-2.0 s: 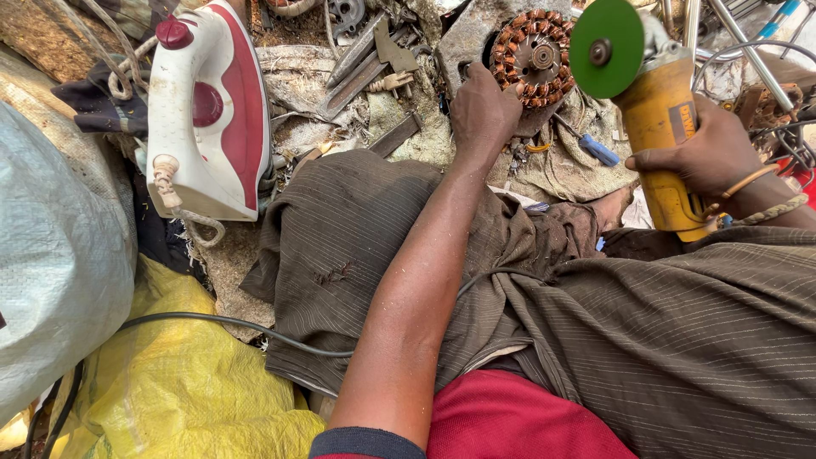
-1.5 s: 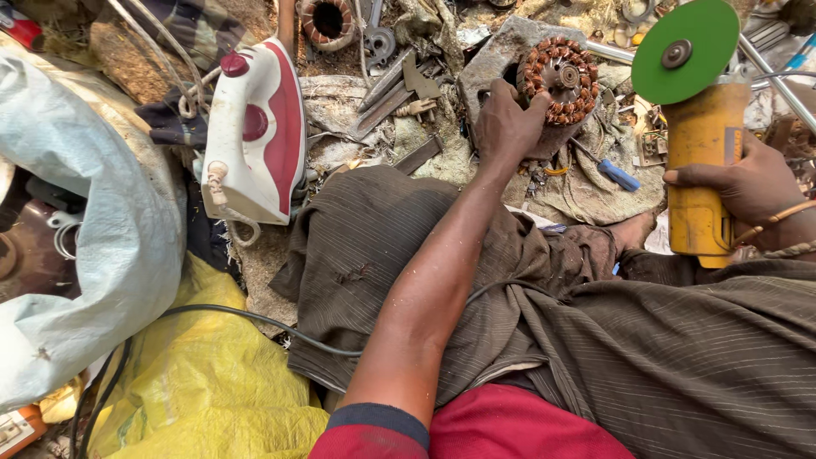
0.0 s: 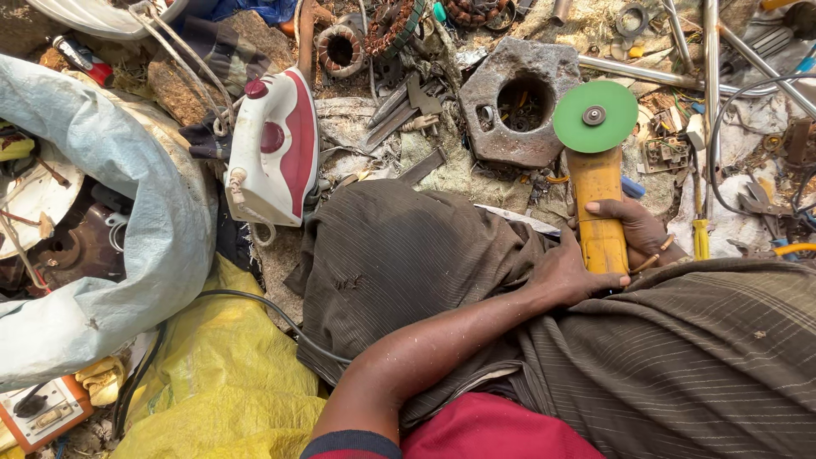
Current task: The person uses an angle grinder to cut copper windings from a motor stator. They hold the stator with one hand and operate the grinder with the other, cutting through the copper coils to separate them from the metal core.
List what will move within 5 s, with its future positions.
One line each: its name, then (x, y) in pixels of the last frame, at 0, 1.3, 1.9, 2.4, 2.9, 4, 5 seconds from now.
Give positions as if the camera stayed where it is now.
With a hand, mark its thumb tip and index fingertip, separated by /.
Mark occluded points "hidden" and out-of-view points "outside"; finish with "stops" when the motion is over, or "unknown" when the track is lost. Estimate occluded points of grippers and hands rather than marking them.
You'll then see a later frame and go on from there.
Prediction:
yellow angle grinder with green disc: (597, 185) (597, 177) (601, 182) (602, 186) (646, 165) (676, 97) (657, 118)
small square steel motor stator: (340, 50) (343, 31) (355, 27) (359, 6) (563, 97) (542, 108) (538, 112)
left hand: (627, 281)/(565, 229) (356, 76)/(357, 64) (379, 43)/(363, 42) (343, 17)/(351, 23) (540, 106)/(547, 104) (547, 141)/(526, 98) (550, 141)/(525, 107)
right hand: (589, 206)/(574, 206) (586, 210)/(585, 196) (589, 216)/(588, 206) (590, 216)/(585, 205) (622, 203)/(629, 189) (672, 167)/(709, 124) (656, 174)/(691, 116)

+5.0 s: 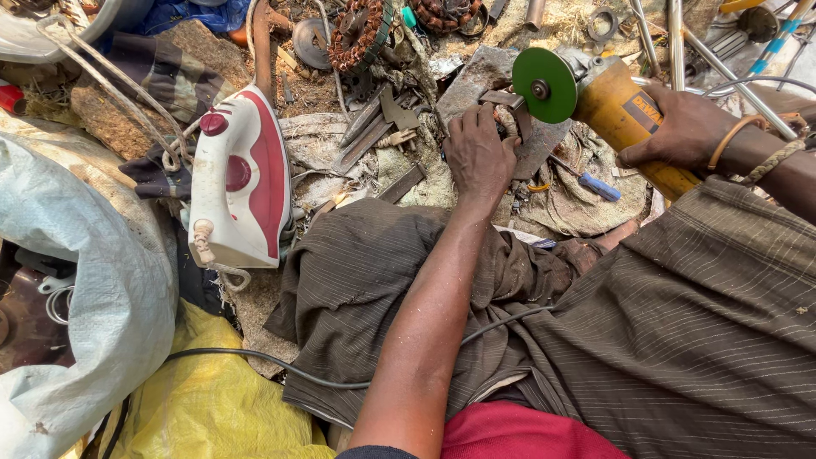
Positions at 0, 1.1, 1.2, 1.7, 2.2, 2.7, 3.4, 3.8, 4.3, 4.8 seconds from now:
yellow angle grinder with green disc: (616, 108) (610, 101) (611, 102) (610, 103) (610, 108) (605, 111) (605, 112) (606, 115) (642, 108) (630, 99)
left hand: (515, 140)/(486, 108) (520, 143)/(487, 109) (520, 142)/(488, 108) (520, 141)/(487, 107) (520, 141)/(486, 108) (521, 142)/(487, 108) (518, 143)/(487, 109) (519, 145)/(491, 113) (507, 119)/(481, 100) (510, 126)/(476, 103)
right hand: (622, 165)/(647, 103) (621, 158)/(647, 103) (623, 161)/(648, 108) (621, 164)/(647, 109) (621, 166)/(645, 109) (617, 166)/(643, 109) (617, 168)/(641, 118) (615, 168)/(634, 120) (633, 169)/(656, 125) (637, 165)/(663, 106)

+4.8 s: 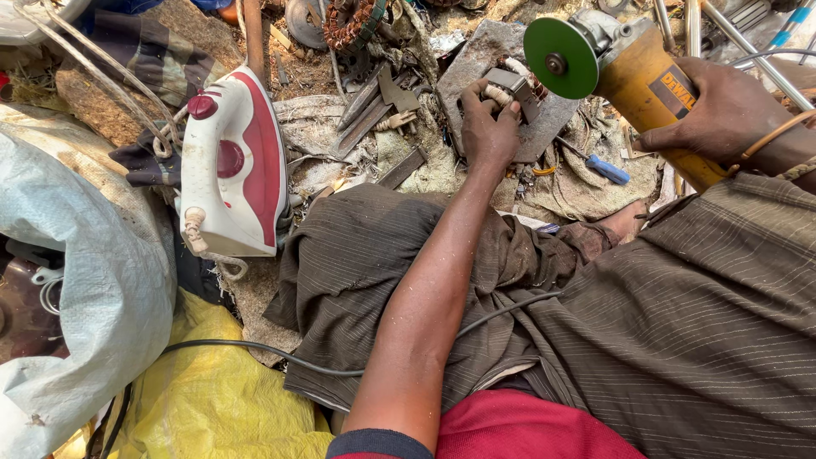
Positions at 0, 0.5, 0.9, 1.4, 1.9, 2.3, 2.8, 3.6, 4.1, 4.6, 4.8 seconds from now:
yellow angle grinder with green disc: (640, 77) (626, 82) (619, 81) (614, 78) (611, 76) (611, 81) (619, 91) (653, 89) (629, 81) (612, 73) (609, 73)
left hand: (514, 106)/(479, 82) (515, 106)/(482, 84) (513, 106)/(477, 83) (512, 107)/(479, 84) (513, 108)/(482, 87) (512, 107)/(483, 87) (514, 107)/(487, 95) (501, 93)/(481, 96) (499, 94)/(475, 97) stops
right hand: (646, 146)/(674, 85) (630, 145)/(664, 75) (625, 144)/(654, 78) (619, 142)/(651, 74) (618, 141)/(646, 70) (620, 142)/(653, 75) (624, 151)/(653, 80) (650, 157)/(684, 101) (633, 146)/(664, 71) (624, 136)/(647, 62) (619, 136)/(643, 57)

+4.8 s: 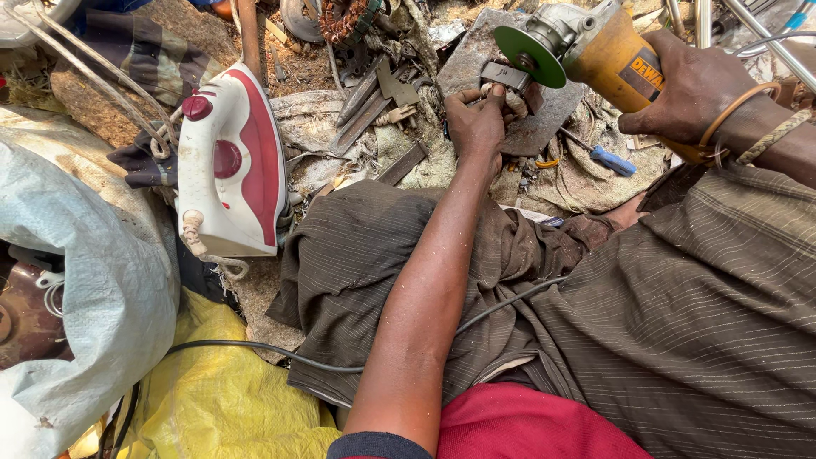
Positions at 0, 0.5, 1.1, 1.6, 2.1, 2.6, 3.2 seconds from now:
yellow angle grinder with green disc: (615, 61) (624, 67) (622, 65) (630, 74) (627, 89) (624, 89) (713, 48)
left hand: (499, 88)/(477, 93) (499, 87)/(477, 91) (498, 89)/(476, 92) (497, 88)/(476, 90) (493, 85)/(474, 89) (495, 87)/(476, 89) (476, 85)/(468, 94)
right hand: (625, 127)/(650, 44) (639, 130)/(667, 54) (636, 132)/(661, 51) (631, 139)/(660, 61) (626, 152)/(663, 69) (626, 150)/(664, 74) (678, 110)/(711, 77)

